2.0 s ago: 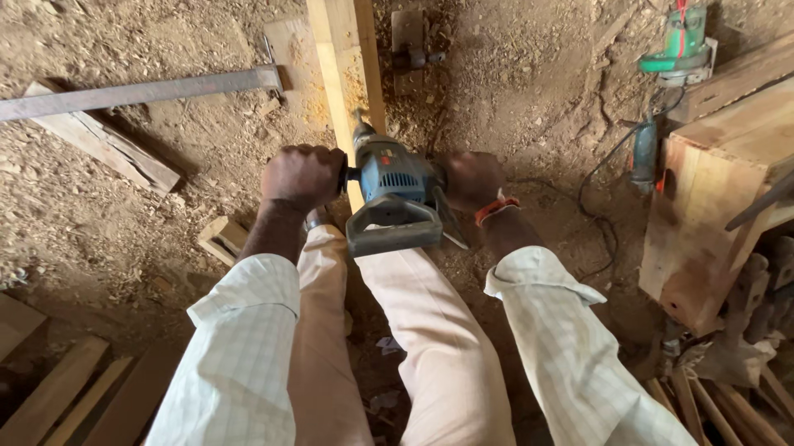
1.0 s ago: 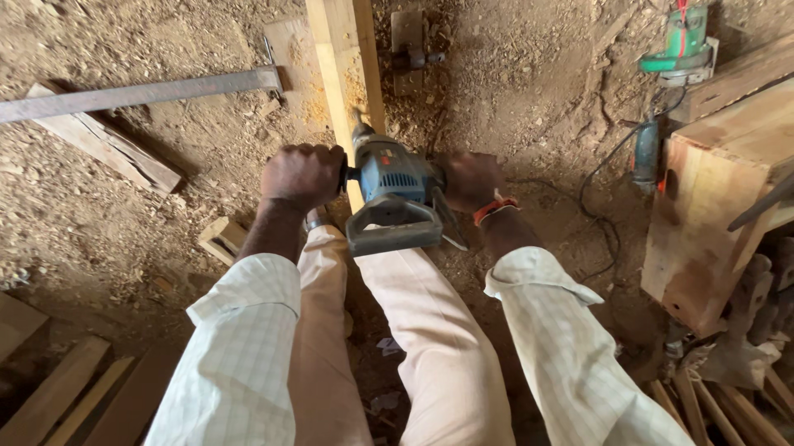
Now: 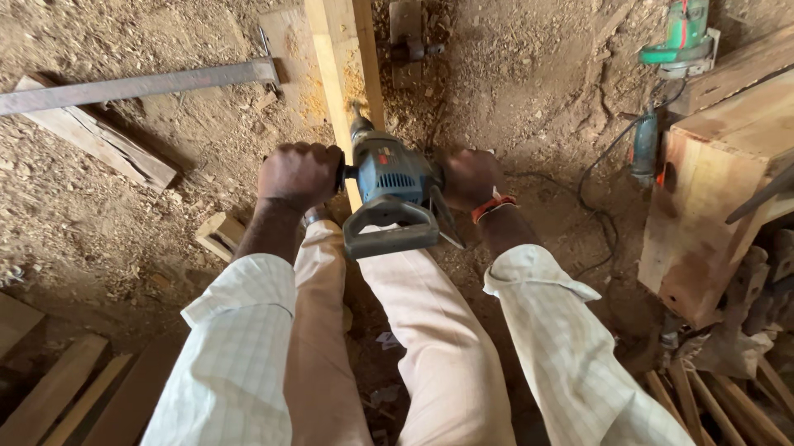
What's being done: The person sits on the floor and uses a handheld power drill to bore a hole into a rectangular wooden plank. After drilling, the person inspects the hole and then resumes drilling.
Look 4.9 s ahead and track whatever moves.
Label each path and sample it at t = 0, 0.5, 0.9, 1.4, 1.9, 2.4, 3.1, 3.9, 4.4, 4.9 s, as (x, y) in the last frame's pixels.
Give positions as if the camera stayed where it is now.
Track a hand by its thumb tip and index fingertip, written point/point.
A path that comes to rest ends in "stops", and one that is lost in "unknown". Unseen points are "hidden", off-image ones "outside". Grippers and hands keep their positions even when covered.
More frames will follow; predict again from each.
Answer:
blue and grey power drill: (390, 183) (392, 179) (387, 177) (384, 172) (387, 261) (383, 223) (386, 208) (391, 178) (385, 164) (392, 164)
left hand: (333, 161)/(320, 170) (341, 159)/(327, 162) (341, 162)/(319, 172) (332, 165)/(326, 165) (345, 234)/(327, 229) (337, 203)/(326, 206) (342, 189)/(329, 193) (337, 167)/(327, 165) (334, 161)/(323, 164) (333, 149)/(323, 160)
right hand: (426, 178)/(440, 164) (432, 174)/(441, 166) (429, 173)/(444, 169) (428, 170)/(436, 161) (431, 250)/(440, 233) (427, 216)/(436, 204) (423, 201)/(437, 187) (434, 177)/(443, 168) (437, 161)/(444, 158) (434, 166)/(446, 158)

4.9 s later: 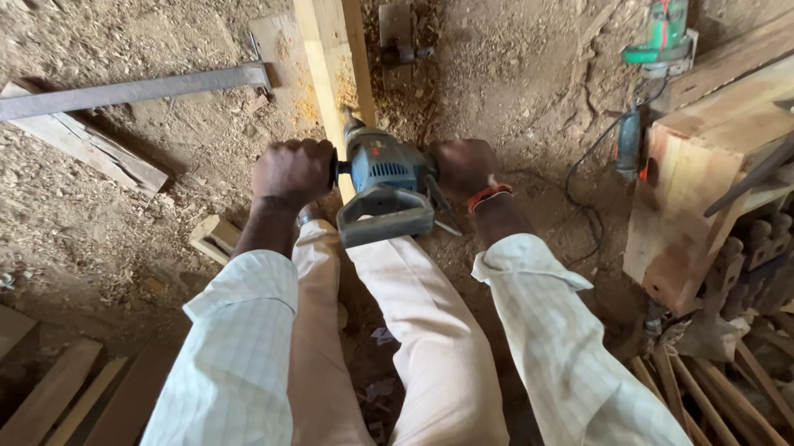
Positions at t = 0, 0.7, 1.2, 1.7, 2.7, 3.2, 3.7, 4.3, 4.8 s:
blue and grey power drill: (382, 172) (381, 184) (381, 189) (380, 189) (384, 183) (383, 179) (382, 181) (381, 181) (378, 188)

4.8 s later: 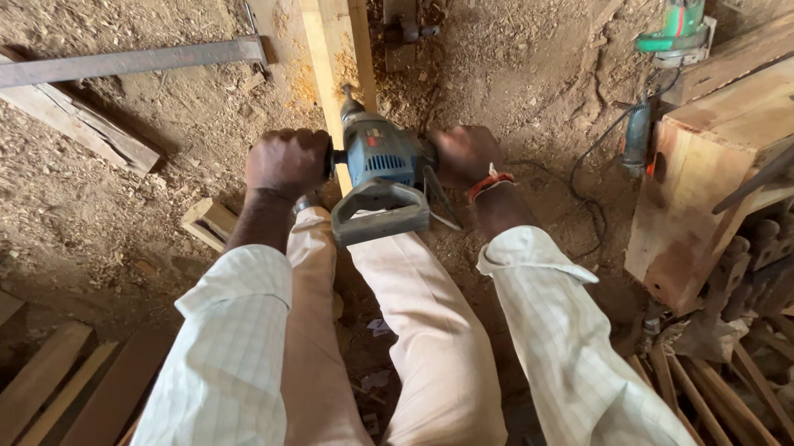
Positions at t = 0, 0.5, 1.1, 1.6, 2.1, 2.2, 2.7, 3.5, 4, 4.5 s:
left hand: (325, 146)/(318, 152) (325, 137)/(313, 147) (328, 143)/(316, 149) (331, 140)/(311, 149) (314, 156)/(305, 168) (315, 150)/(311, 157) (320, 150)/(309, 159) (325, 141)/(309, 152) (334, 145)/(316, 149) (323, 152)/(313, 156)

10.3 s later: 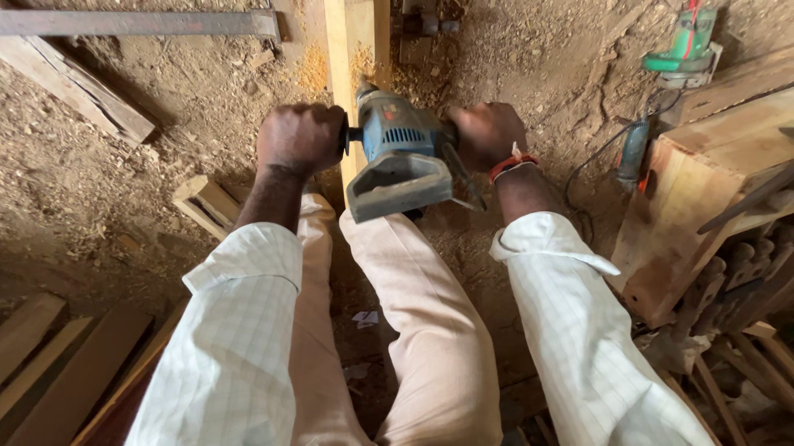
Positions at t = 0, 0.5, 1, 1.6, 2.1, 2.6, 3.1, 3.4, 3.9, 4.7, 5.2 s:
blue and grey power drill: (397, 139) (401, 141) (403, 146) (402, 147) (398, 139) (397, 152) (395, 153) (395, 162) (392, 149) (391, 141) (400, 129)
left hand: (334, 128)/(320, 138) (341, 125)/(323, 136) (338, 127)/(326, 133) (329, 128)/(320, 140) (338, 126)/(323, 134) (336, 130)/(327, 141) (341, 131)/(322, 146) (344, 139)/(326, 147) (338, 126)/(321, 137) (339, 118)/(319, 128) (337, 107)/(319, 121)
right hand: (446, 129)/(456, 130) (443, 133)/(453, 131) (441, 137)/(451, 135) (441, 142)/(450, 135) (445, 132)/(455, 129) (448, 142)/(453, 133) (446, 144)/(450, 134) (447, 155)/(452, 141) (443, 141)/(450, 133) (444, 134)/(446, 121) (444, 128)/(452, 125)

